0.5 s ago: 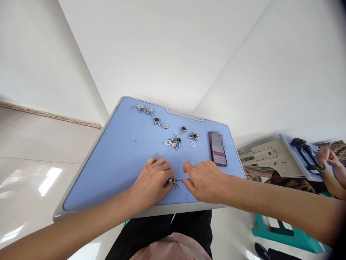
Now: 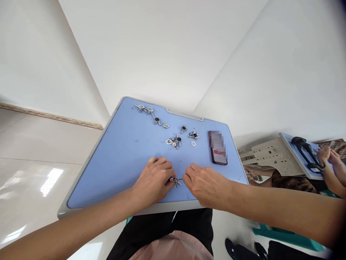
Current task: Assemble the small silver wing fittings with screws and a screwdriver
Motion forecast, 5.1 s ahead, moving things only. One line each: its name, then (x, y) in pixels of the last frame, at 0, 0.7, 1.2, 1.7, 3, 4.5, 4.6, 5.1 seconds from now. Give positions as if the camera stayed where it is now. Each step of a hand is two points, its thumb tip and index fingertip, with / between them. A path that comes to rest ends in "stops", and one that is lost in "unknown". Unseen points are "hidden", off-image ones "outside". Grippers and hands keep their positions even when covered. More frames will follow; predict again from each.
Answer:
small clear-handled screwdriver: (182, 179) (180, 178) (180, 178) (181, 178) (193, 182) (188, 181) stops
right hand: (196, 183)/(191, 183) (193, 184)/(188, 182) (190, 181)/(185, 177) (187, 179)/(186, 183) (193, 186)/(190, 182) (188, 186)/(194, 178) (191, 182)/(192, 179) (190, 182)/(197, 181)

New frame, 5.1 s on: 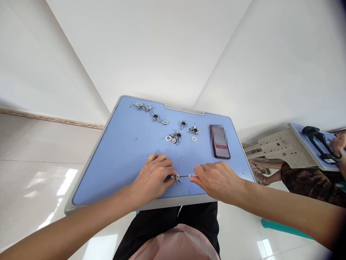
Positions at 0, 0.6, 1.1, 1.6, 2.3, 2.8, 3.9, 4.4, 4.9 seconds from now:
right hand: (192, 177)/(200, 176) (196, 178)/(193, 177) (193, 175)/(194, 175) (194, 177)/(188, 176) (192, 180)/(186, 178) (185, 180)/(188, 177) (179, 233)/(176, 229) (177, 232)/(176, 229) (179, 231)/(177, 226)

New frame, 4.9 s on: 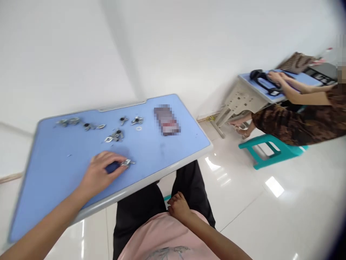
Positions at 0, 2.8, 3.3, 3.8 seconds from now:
right hand: (168, 207)/(168, 205) (176, 206)/(174, 203) (182, 202)/(180, 200) (182, 204)/(179, 201)

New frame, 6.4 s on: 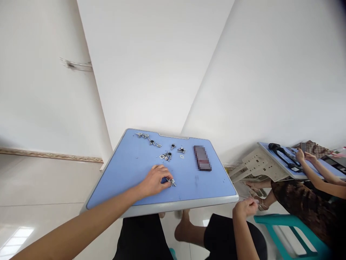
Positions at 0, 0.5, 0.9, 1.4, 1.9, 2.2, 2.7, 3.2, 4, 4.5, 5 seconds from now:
small clear-handled screwdriver: (253, 203) (183, 164) (184, 170) (184, 168) (184, 167) (184, 165) (180, 161) (174, 158) hidden hidden hidden
tiny silver screw: (137, 159) (137, 159) (137, 159) (137, 159) hidden hidden hidden (164, 161) hidden hidden hidden
left hand: (171, 183)/(172, 182) (172, 182)/(173, 180) (172, 181)/(173, 180) (173, 183)/(175, 171) (134, 153)/(138, 153) (138, 153)/(139, 157) (139, 155)/(141, 156) (165, 159)/(162, 163) (175, 160)/(171, 166) (168, 180)/(170, 177) (169, 174)/(170, 179)
right hand: (238, 183)/(238, 181) (183, 162)/(181, 163) (184, 169)/(184, 168) (187, 166)/(187, 166) (186, 164)/(186, 165) (186, 162)/(186, 164) (178, 162)/(174, 163) (170, 158)/(166, 155) (174, 162)/(172, 164) (181, 181)/(179, 184) (178, 182)/(175, 186)

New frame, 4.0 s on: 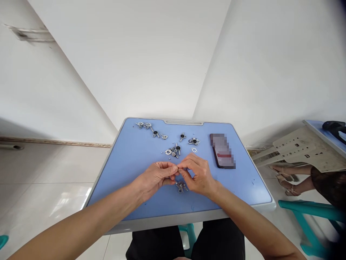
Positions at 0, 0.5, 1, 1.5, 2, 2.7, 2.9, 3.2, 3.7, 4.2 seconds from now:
left hand: (181, 166)/(177, 173) (175, 185)/(178, 182) (177, 179)/(178, 185) (179, 182)/(179, 183) (177, 181)/(178, 185) (179, 186)/(180, 183) stops
right hand: (181, 168)/(178, 171) (193, 189)/(190, 193) (189, 190)/(185, 195) (188, 190)/(185, 194) stops

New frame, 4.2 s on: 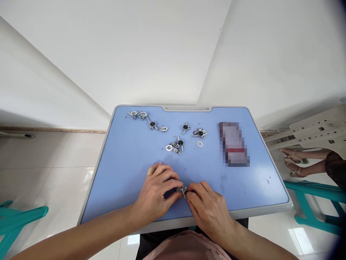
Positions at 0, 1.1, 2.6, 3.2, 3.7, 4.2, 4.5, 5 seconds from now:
silver wing fitting: (183, 190) (183, 191) (176, 194) (183, 191) (179, 193) stops
small clear-handled screwdriver: hidden hidden hidden (195, 197) (203, 192) (183, 175) (168, 180) hidden
left hand: (181, 187)/(184, 187) (180, 189)/(182, 190) (175, 189)/(177, 193) (162, 198)/(164, 194) (182, 201)/(178, 187) (171, 204)/(174, 191) (156, 207)/(158, 201) (168, 201)/(167, 194)
right hand: (191, 195)/(188, 200) (191, 194)/(187, 200) (182, 190)/(180, 194) (191, 196)/(189, 195) (199, 193)/(192, 184) (180, 176)/(175, 175) (168, 179)/(165, 181) (169, 178)/(164, 180)

